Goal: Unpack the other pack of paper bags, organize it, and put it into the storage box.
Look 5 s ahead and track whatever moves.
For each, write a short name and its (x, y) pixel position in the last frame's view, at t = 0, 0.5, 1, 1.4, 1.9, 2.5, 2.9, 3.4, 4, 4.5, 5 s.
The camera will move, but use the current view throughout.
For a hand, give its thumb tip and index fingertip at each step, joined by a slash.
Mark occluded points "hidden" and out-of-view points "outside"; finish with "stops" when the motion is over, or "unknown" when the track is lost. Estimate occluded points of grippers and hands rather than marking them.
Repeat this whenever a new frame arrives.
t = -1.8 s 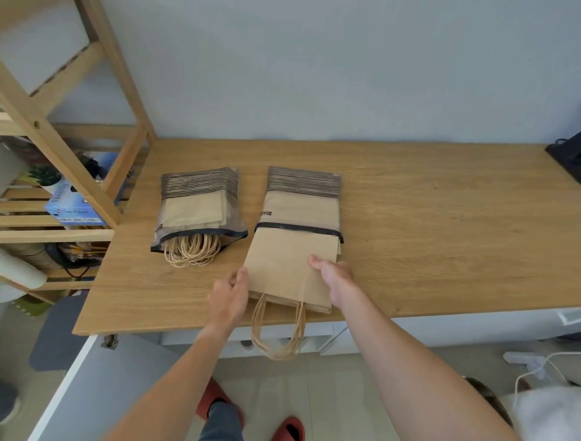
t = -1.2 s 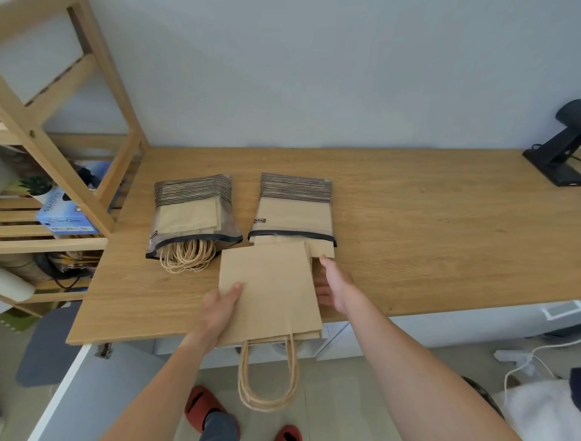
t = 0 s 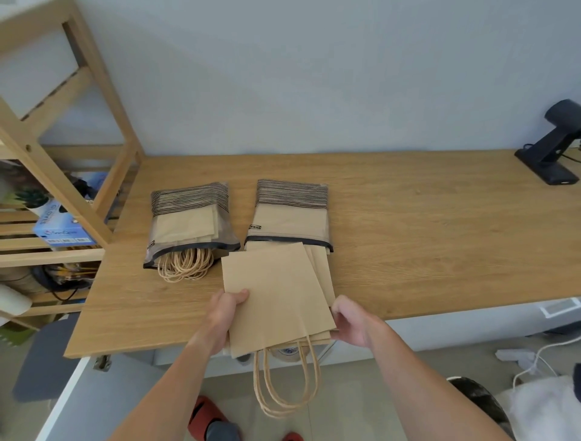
stack of brown paper bags: (278, 297) (285, 290) (282, 302) (264, 294) (243, 289) (235, 261) (234, 260) (225, 263) (224, 265) (229, 264) (243, 265)
left hand: (248, 292)/(246, 292) (257, 286)/(260, 288) (249, 304)/(243, 297) (233, 305)/(237, 303) (224, 289)/(229, 277) (218, 234)/(223, 231) (218, 236)/(221, 231) (218, 231)/(210, 216) (218, 235)/(211, 218) (214, 244)/(211, 228) (200, 302)/(223, 282)
right hand: (335, 326)/(318, 320) (333, 272)/(310, 291) (302, 311)/(296, 313) (273, 278)/(268, 289) (235, 261)/(239, 261) (216, 203)/(226, 215) (227, 209)/(231, 219) (226, 214)/(231, 222) (227, 208)/(235, 225) (234, 207)/(232, 231) (251, 247)/(254, 240)

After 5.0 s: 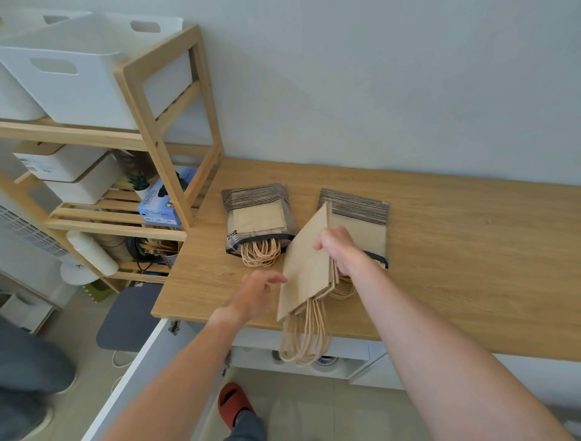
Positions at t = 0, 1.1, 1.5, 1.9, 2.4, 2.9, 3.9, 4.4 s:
stack of brown paper bags: (307, 264) (272, 256) (265, 262) (266, 261) (261, 269) (268, 265) outside (93, 54)
left hand: (264, 290)/(285, 276) (244, 247)/(243, 238) (238, 260)/(226, 238) (238, 245)/(232, 223) (238, 261)/(238, 250) (240, 256)/(248, 233) outside (77, 56)/(83, 56)
right hand: (317, 249)/(319, 243) (321, 229)/(309, 239) (317, 230)/(312, 237) (295, 226)/(300, 218) (296, 261)/(291, 256) (298, 256)/(299, 233) outside (132, 67)/(131, 64)

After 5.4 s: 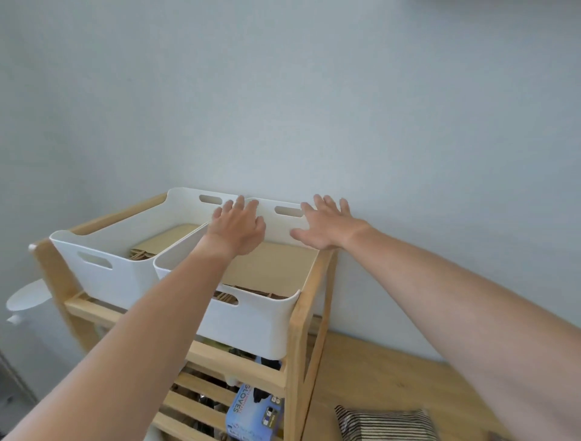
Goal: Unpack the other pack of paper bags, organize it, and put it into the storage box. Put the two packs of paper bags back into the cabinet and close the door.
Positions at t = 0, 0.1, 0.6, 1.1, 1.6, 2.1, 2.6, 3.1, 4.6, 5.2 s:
smaller plastic pack of paper bags: (386, 427) (386, 427) (386, 427) outside outside outside outside outside outside outside
left hand: (257, 217)/(253, 205) (277, 213)/(271, 207) (413, 279)/(401, 261) outside/(365, 422) outside outside unknown
right hand: (292, 231)/(303, 202) (320, 223)/(335, 199) (424, 286)/(442, 264) outside outside outside unknown

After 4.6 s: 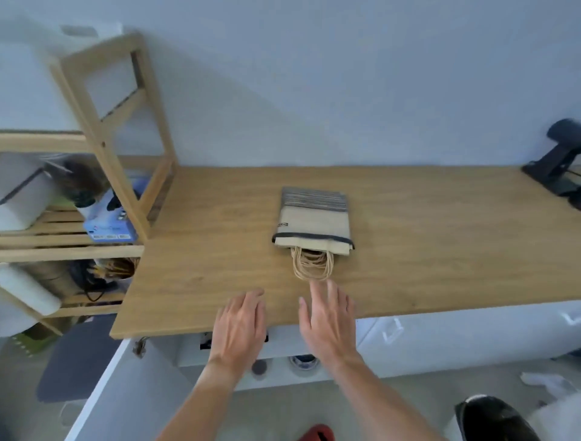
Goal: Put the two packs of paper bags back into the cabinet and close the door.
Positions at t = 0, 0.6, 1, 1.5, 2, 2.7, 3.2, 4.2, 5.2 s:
larger plastic pack of paper bags: (313, 221) (313, 215) (313, 217) (302, 272) (290, 388) (293, 402) (301, 339) (298, 323) (298, 323)
white cabinet door: (132, 396) (132, 396) (132, 396) (132, 396) (132, 396) (132, 396) (132, 396) (132, 396) outside
left hand: (258, 303)/(260, 295) (288, 217)/(283, 219) (297, 217)/(284, 216) (276, 285)/(263, 265) (250, 425)/(238, 388) (267, 424)/(254, 406) (293, 353)/(275, 331) (277, 360)/(261, 343) outside
right hand: (305, 300)/(313, 290) (313, 241)/(322, 219) (313, 227)/(335, 210) (297, 297)/(324, 271) (277, 440)/(323, 391) (290, 436)/(318, 401) (301, 353)/(318, 335) (301, 360)/(317, 336) outside

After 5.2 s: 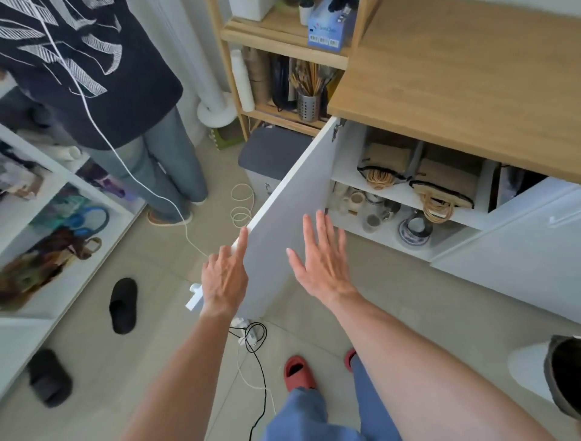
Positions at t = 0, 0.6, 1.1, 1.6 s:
white cabinet door: (272, 227) (330, 250) (363, 214) (383, 200)
left hand: (231, 265)/(241, 227) (359, 274)/(358, 260) (467, 235)/(461, 220) (487, 208)/(500, 172)
right hand: (291, 249)/(309, 216) (394, 271)/(417, 250) (532, 246)/(557, 236) (526, 230)/(559, 203)

